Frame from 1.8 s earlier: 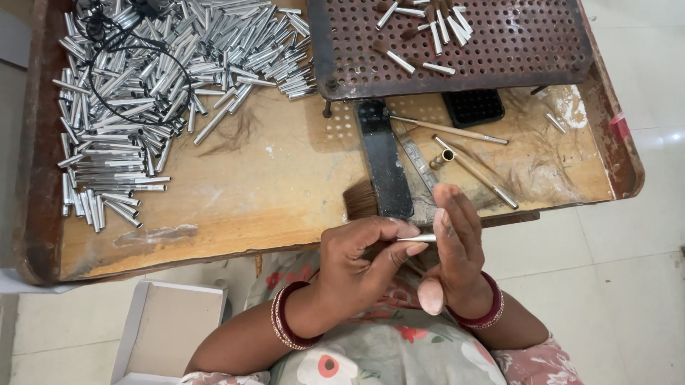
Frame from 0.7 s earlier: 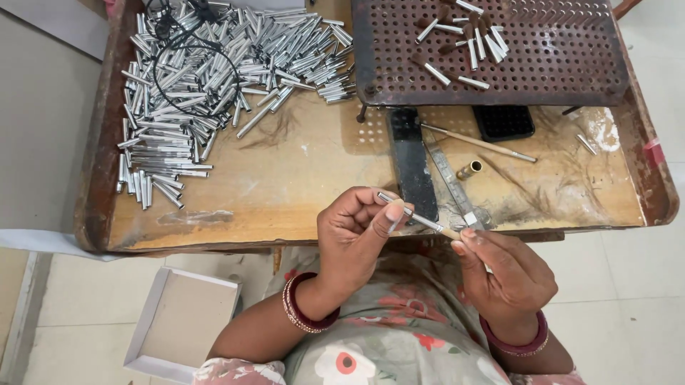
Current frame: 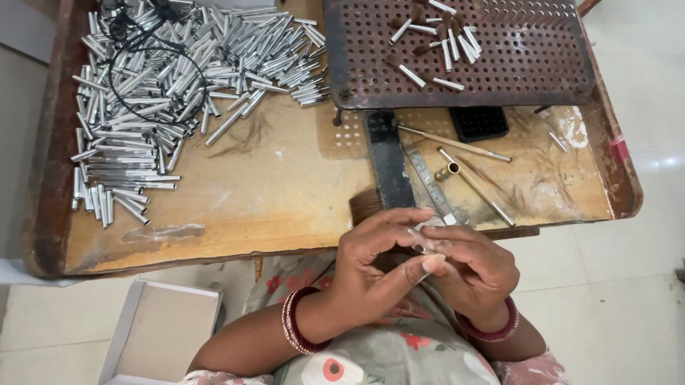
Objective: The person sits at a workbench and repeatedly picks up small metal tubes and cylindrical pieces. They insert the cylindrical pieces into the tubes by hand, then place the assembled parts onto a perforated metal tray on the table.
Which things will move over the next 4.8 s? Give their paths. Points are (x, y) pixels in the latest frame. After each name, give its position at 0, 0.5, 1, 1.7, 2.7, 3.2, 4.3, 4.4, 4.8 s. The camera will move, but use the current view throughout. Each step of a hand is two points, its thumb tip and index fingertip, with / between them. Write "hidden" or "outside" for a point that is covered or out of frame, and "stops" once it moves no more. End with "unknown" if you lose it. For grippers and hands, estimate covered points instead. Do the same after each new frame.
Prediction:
silver metal ferrule tube: (426, 244) (426, 257) (429, 244) (476, 242) hidden hidden hidden hidden hidden
small tuft of brown bristles: hidden hidden hidden hidden hidden hidden (413, 228) (413, 229) (427, 229)
left hand: (432, 262)/(423, 240) (410, 237)/(409, 241) (429, 257)/(430, 250) (441, 296)/(437, 271) (375, 227)/(368, 177) (375, 229)/(345, 172) (384, 234)/(373, 211) (411, 240)/(400, 237) (430, 237)/(428, 243)
right hand: (431, 263)/(438, 239) (427, 267)/(436, 252) (426, 261)/(438, 252) (479, 251)/(485, 246) (450, 169)/(460, 149) (391, 233)/(397, 221) (427, 232)/(439, 222) (422, 236)/(436, 233) (433, 247)/(436, 234)

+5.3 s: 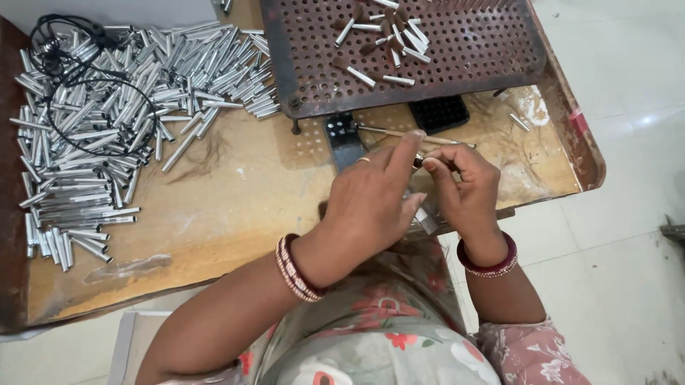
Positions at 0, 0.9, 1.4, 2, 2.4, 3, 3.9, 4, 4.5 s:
small tuft of brown bristles: (421, 159) (423, 159) (427, 170) (424, 165) (419, 160) (418, 166) (412, 219) (448, 206) (388, 237)
left hand: (421, 200)/(414, 134) (402, 197)/(389, 139) (312, 198)/(303, 190) (310, 200)/(301, 192) (308, 199)/(295, 189) (354, 215)/(340, 199) (391, 223)/(392, 231) (348, 214)/(353, 220) (379, 239)/(380, 251)
right hand: (429, 157)/(435, 157) (421, 185)/(462, 129) (415, 179)/(427, 164) (406, 177)/(421, 165) (404, 174)/(420, 162) (414, 163)/(420, 162) (427, 230)/(434, 218) (459, 215)/(465, 203) (386, 256)/(391, 233)

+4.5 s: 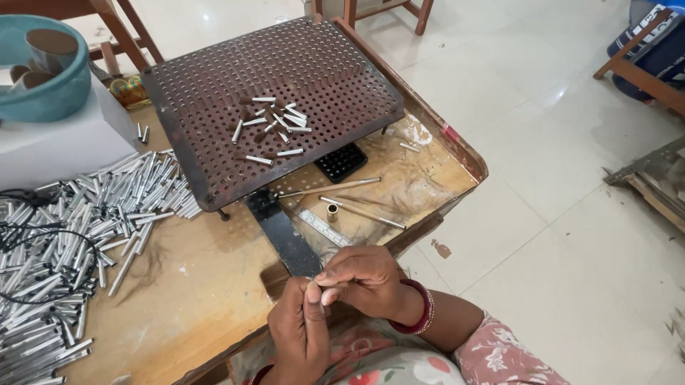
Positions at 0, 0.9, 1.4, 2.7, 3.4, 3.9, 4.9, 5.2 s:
wooden push rod with metal ends: (363, 213) (363, 213) (363, 213) (363, 213) (363, 213) (363, 213) (361, 204) (367, 243)
small tuft of brown bristles: (319, 284) (343, 263) (346, 263) (332, 291) (332, 292) hidden hidden hidden
silver metal ferrule tube: hidden hidden (162, 219) (321, 296) (316, 299) (321, 303) (261, 270) (244, 270)
left hand: (312, 289)/(321, 299) (173, 226)/(170, 227) (149, 236)/(151, 223) (312, 303)/(299, 296) (309, 306)/(299, 299) (312, 309)/(303, 300) (268, 273)/(263, 273) (245, 277)/(246, 273)
right hand: (323, 302)/(321, 280) (348, 263)/(351, 256) (353, 262)/(358, 252) (342, 287)/(343, 279) (342, 300)/(338, 274) (352, 338)/(335, 271) (367, 204)/(373, 195) (367, 238)/(374, 233)

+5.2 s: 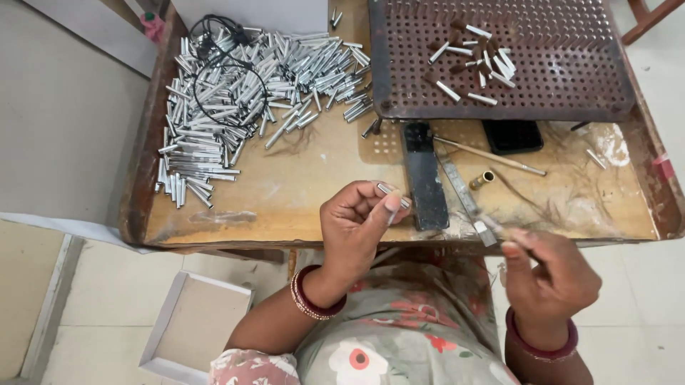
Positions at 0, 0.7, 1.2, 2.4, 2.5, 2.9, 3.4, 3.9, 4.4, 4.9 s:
wooden push rod with metal ends: (514, 237) (470, 238) (511, 195) stops
silver metal ferrule tube: (392, 195) (409, 213) (448, 255) (456, 267) (465, 266) (494, 263) (484, 251) (493, 293) hidden hidden
left hand: (391, 201)/(390, 198) (411, 220)/(407, 220) (449, 262)/(445, 249) (454, 277)/(451, 270) (464, 282)/(460, 264) (457, 313)/(442, 294) (461, 286)/(448, 277) (457, 253)/(450, 258) (370, 202)/(367, 187) (409, 246)/(407, 213)
right hand: (518, 234)/(527, 233) (476, 242)/(485, 238) (450, 267)/(457, 250) (455, 290)/(473, 280) (470, 284)/(490, 274) (502, 277)/(503, 270) (495, 265)/(494, 259) (463, 275)/(464, 260) (521, 102)/(539, 83) (439, 241)/(446, 222)

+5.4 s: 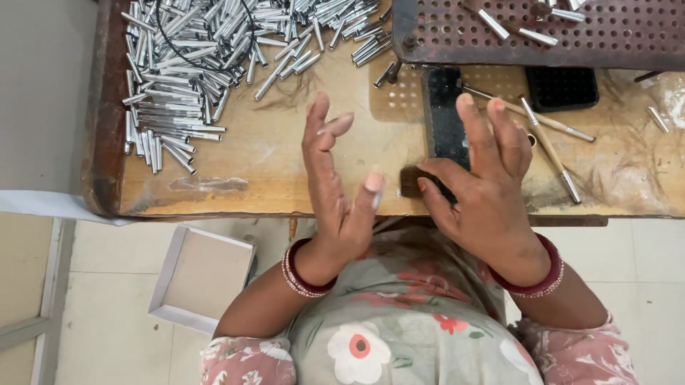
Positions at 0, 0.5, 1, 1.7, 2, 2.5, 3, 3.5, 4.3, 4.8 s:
small tuft of brown bristles: hidden (420, 177) (456, 201) (509, 199) (500, 212) (560, 169) (534, 142) (542, 134) (541, 131) (539, 128)
left hand: (374, 176)/(337, 127) (415, 193)/(411, 172) (422, 196)/(409, 170) (453, 187)/(445, 196) (494, 207)/(479, 213) (490, 251)/(477, 239) (517, 153)/(553, 92) (510, 151)/(567, 68) (416, 130)/(406, 127) (411, 133)/(402, 124)
right hand: (424, 181)/(427, 166) (426, 178)/(435, 175) (470, 201)/(481, 198) (522, 201)/(529, 190) (480, 224)/(499, 185) (578, 171)/(572, 173) (548, 138)/(548, 140) (511, 184)/(561, 116) (514, 143)/(538, 127) (513, 143)/(536, 129)

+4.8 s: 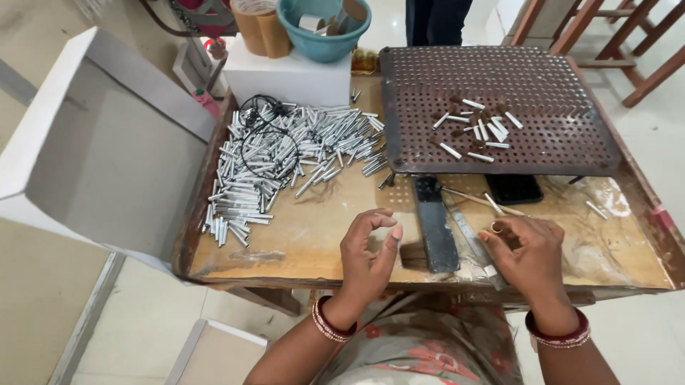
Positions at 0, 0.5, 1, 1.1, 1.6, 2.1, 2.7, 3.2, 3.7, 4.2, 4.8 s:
small brass cylinder cup: (495, 229) (489, 231) (485, 235) (484, 235) (478, 236) stops
small tuft of brown bristles: (498, 226) (493, 228) (489, 232) (488, 231) (488, 264) (468, 270) (498, 281) (506, 276) (477, 280) (476, 295) (474, 300)
silver metal ferrule tube: (385, 181) (385, 181) (385, 181) (385, 181) (385, 181) (385, 181) hidden hidden (470, 311) (460, 289) (458, 294)
left hand: (397, 229)/(390, 223) (394, 235)/(386, 226) (412, 244)/(402, 234) (415, 248)/(405, 237) (466, 263)/(468, 253) (465, 272)/(467, 278) (377, 199)/(377, 196) (350, 192)/(351, 180) (467, 320)/(469, 317) (441, 293)/(448, 281) (446, 297)/(446, 289)
right hand: (482, 238)/(496, 227) (479, 239)/(495, 229) (486, 228)/(494, 226) (485, 229)/(494, 228) (515, 264)/(508, 261) (471, 292)/(475, 269) (515, 285)/(519, 278) (517, 277)/(522, 274) (492, 288)/(494, 282) (488, 294)/(485, 289) (464, 323)/(471, 288)

